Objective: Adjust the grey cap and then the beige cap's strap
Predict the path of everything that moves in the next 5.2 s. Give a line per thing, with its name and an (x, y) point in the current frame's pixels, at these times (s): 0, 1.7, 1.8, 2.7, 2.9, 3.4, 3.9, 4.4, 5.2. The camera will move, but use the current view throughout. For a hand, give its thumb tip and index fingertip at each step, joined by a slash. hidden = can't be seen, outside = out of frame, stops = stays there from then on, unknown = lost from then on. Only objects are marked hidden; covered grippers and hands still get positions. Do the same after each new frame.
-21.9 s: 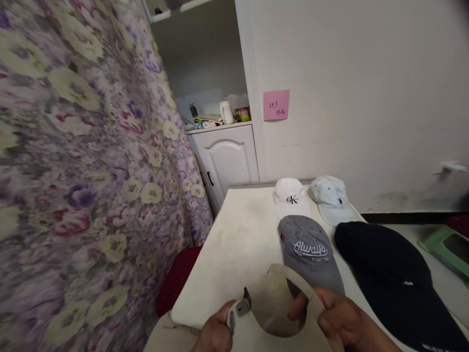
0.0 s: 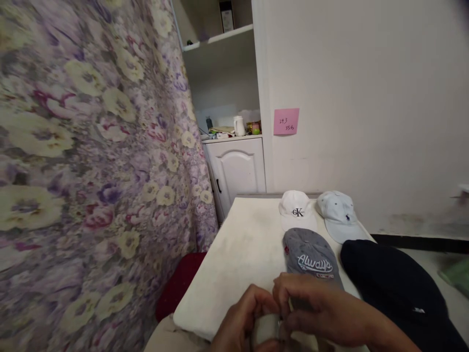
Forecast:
beige baseball cap: (268, 332) (273, 324) (276, 325) (275, 323) (277, 326) (277, 328) stops
right hand: (285, 328)/(288, 325) (286, 318)/(284, 316) (289, 316)/(287, 316) (286, 316)/(292, 319) (289, 316)/(292, 322) (291, 317)/(289, 316) (291, 320)/(292, 316) (294, 318)/(277, 305) (297, 319)/(289, 318)

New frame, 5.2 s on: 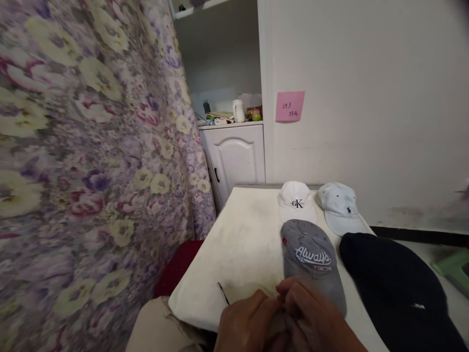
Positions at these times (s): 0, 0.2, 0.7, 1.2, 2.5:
left hand: (283, 326)/(284, 314) (279, 326)/(283, 311) (274, 327)/(281, 312) (273, 324)/(283, 313) (292, 347)/(283, 310)

